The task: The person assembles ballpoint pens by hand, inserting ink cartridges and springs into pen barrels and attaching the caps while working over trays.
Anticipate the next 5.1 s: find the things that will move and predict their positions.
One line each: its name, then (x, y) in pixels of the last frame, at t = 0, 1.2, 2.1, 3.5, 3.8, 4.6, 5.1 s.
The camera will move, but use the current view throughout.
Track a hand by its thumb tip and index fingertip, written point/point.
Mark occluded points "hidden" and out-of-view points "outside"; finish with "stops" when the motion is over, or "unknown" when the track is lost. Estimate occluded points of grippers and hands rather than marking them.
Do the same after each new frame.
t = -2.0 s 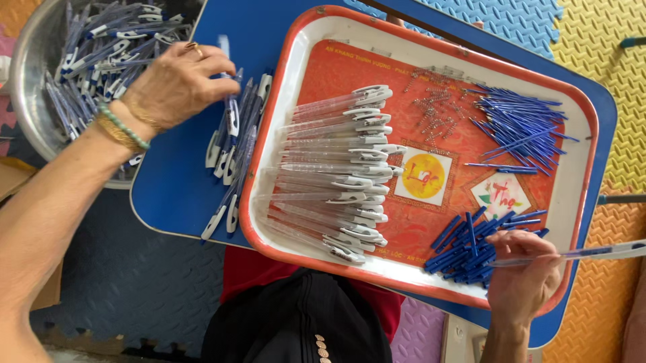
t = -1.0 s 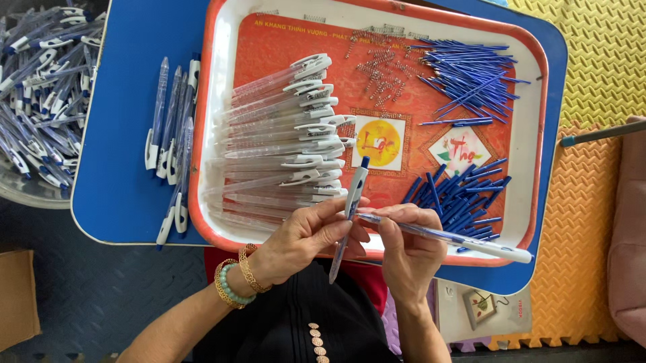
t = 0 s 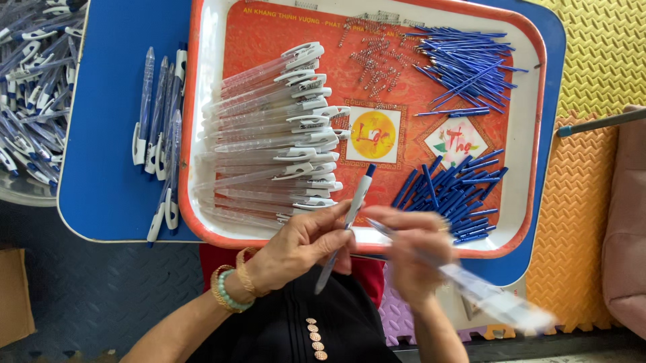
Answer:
blue and white ballpoint pen: (459, 275) (486, 181) (556, 92) (424, 82) (452, 131) (417, 222) (401, 230)
clear pen with white clip: (345, 228) (330, 254) (322, 243) (274, 85) stops
clear pen with white clip: (143, 105) (143, 105) (143, 105) (143, 105) (143, 105) (220, 200) (310, 214)
blue pen plunger: hidden hidden hidden hidden hidden (215, 141) (323, 161)
left hand: (347, 236)/(363, 197) (338, 255)/(361, 226) (331, 243)/(351, 220) (167, 68)/(197, 52) (108, 112)/(141, 99) (229, 215)/(241, 187) (314, 220)/(325, 189)
right hand: (396, 239)/(394, 246) (472, 180)/(489, 165) (535, 84)/(516, 116) (395, 98)/(387, 84) (412, 137)/(403, 126) (367, 219)/(367, 212) (342, 213)/(354, 211)

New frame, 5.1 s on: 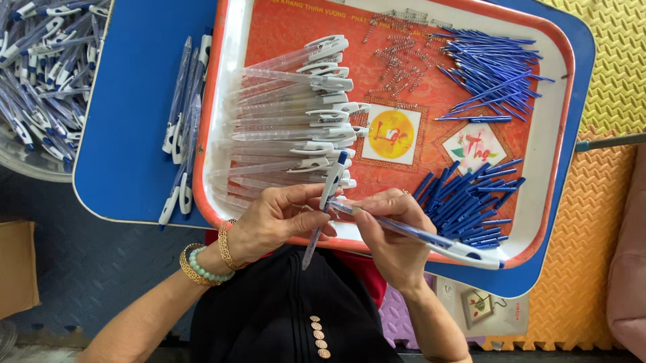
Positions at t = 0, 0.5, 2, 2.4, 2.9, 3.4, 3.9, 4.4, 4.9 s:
blue and white ballpoint pen: (416, 234) (414, 250) (471, 180) (436, 179) (522, 135) (571, 118) (418, 149) (411, 49) (435, 89)
clear pen with white clip: (325, 210) (326, 215) (327, 240) (351, 180) (330, 182) (326, 178) (358, 148) (288, 149) hidden
clear pen with white clip: (178, 93) (178, 93) (178, 93) (178, 93) (178, 93) (178, 93) (178, 93) (178, 93) (154, 97)
thin blue ink refill: hidden hidden hidden hidden (418, 167) (516, 151) hidden hidden hidden
left hand: (329, 217)/(341, 186) (330, 222)/(337, 191) (344, 238)/(363, 213) (380, 185)/(372, 196) (334, 187)/(347, 169) (329, 183)/(344, 165) (381, 162)/(361, 175) (289, 158)/(296, 145) (142, 105)/(160, 100)
right hand: (357, 212)/(369, 211) (355, 215)/(370, 221) (465, 190)/(474, 202) (413, 168)/(378, 171) (459, 151)/(451, 175) (535, 112)/(514, 112) (393, 149)/(367, 150) (390, 76)/(387, 67) (403, 102)/(397, 124)

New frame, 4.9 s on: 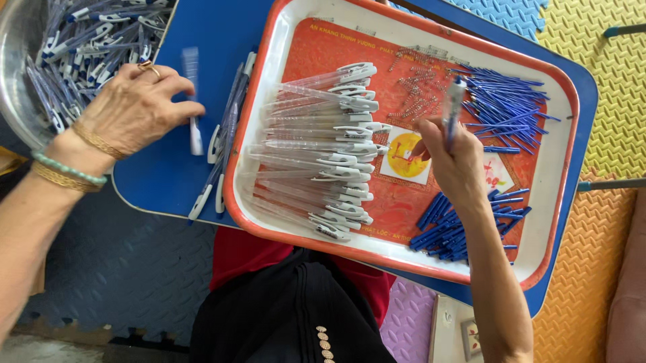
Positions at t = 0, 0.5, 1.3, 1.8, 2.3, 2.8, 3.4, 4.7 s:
blue and white ballpoint pen: (451, 116) (460, 201) (423, 203) (423, 248) (486, 189) (575, 151) (439, 173) (449, 113)
clear pen with white clip: (193, 101) (208, 131) (336, 194) (343, 186) (353, 215) (350, 232) (351, 226) (324, 99)
blue pen plunger: hidden hidden (374, 149) (367, 144) (405, 178) (467, 173) hidden hidden
thin blue ink refill: hidden hidden hidden hidden hidden (425, 200) (433, 194) (487, 127)
left hand: (181, 107)/(197, 104) (203, 154)/(215, 136) (334, 184)/(351, 174) (337, 191)/(349, 171) (354, 206)/(375, 198) (351, 226)/(375, 214) (355, 217)/(376, 208) (315, 125)/(328, 105)
right hand: (421, 125)/(413, 144) (398, 194)/(403, 185) (369, 188)/(378, 188) (359, 195)/(363, 203) (418, 172)/(405, 155) (519, 152)/(482, 168) (415, 196)/(407, 186) (456, 125)/(458, 117)

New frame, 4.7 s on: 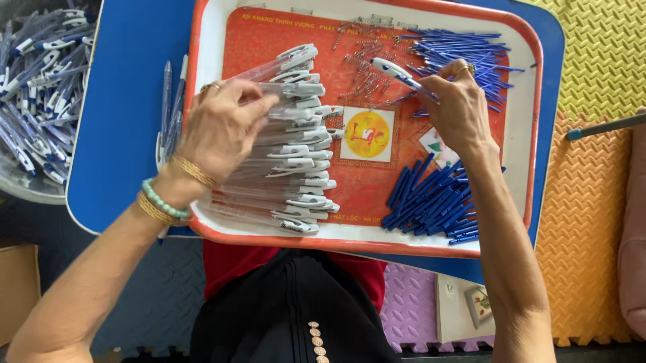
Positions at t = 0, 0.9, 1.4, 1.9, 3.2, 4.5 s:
blue and white ballpoint pen: (409, 82) (476, 125) (531, 161) (404, 94) (433, 189) (424, 147)
clear pen with white clip: (164, 113) (164, 113) (164, 113) (38, 167) (333, 199) (334, 227)
thin blue ink refill: (416, 93) (354, 110) (354, 110) (354, 110) hidden hidden
left hand: (265, 120)/(272, 97) (226, 60)/(225, 41) (121, 110)/(163, 111) (32, 177)/(29, 167) (337, 199)/(349, 172) (341, 226)/(359, 198)
right hand: (419, 93)/(419, 84) (532, 107)/(515, 112) (526, 155)/(481, 159) (403, 119)/(408, 110) (371, 182)/(383, 179) (373, 168)/(366, 177)

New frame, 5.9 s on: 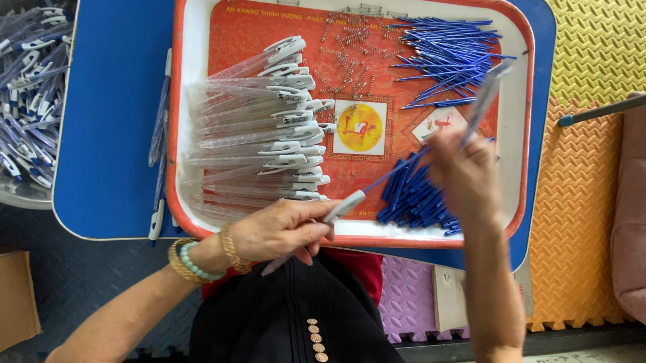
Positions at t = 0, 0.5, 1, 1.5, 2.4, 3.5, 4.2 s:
blue and white ballpoint pen: (482, 101) (551, 68) (412, 83) (350, 76) (393, 40) (328, 99) (423, 153)
clear pen with white clip: (314, 232) (307, 174) (343, 38) (265, 97) (256, 90) stops
clear pen with white clip: (159, 113) (159, 113) (159, 113) (159, 113) (159, 113) (105, 122) (290, 209)
left hand: (326, 229)/(350, 204) (313, 179)/(332, 163) (373, 74)/(374, 72) (260, 124)/(264, 107) (165, 152)/(152, 116) (90, 166)/(96, 146) (296, 208)/(316, 188)
right hand: (441, 135)/(432, 146) (513, 81)/(486, 91) (393, 80)/(387, 80) (359, 93)/(366, 98) (398, 71)/(408, 75) (314, 141)/(299, 138) (432, 153)/(364, 166)

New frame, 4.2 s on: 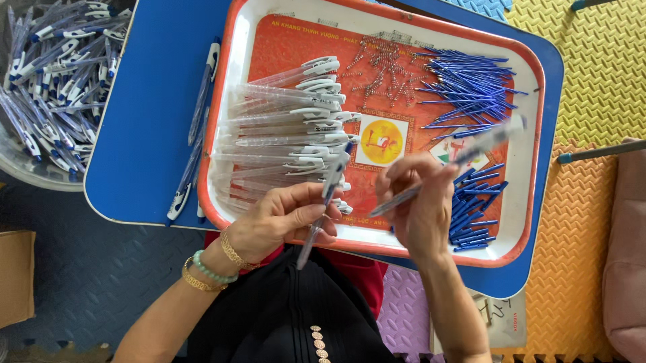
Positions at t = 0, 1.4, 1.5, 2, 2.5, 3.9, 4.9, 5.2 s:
blue and white ballpoint pen: (449, 166) (405, 252) (486, 214) (495, 101) (459, 168) (420, 134) (348, 72) (333, 72)
clear pen with white clip: (323, 207) (335, 209) (332, 212) (342, 237) (338, 241) (341, 113) (284, 58) (290, 59)
blue pen plunger: (349, 147) (356, 157) (360, 162) (424, 162) hidden hidden hidden hidden
thin blue ink refill: hidden hidden hidden (389, 191) (402, 173) hidden hidden hidden
left hand: (324, 208)/(342, 192) (342, 212)/(348, 185) (338, 215)/(347, 190) (348, 237)/(365, 213) (343, 242)/(361, 221) (378, 129)/(369, 144) (297, 65)/(289, 59) (297, 75)/(301, 48)
right hand: (459, 167)/(391, 174) (346, 213)/(351, 219) (411, 179)/(385, 189) (464, 127)/(443, 142) (445, 185)/(450, 192) (398, 137)/(378, 140) (358, 82)/(351, 74) (352, 75)/(336, 66)

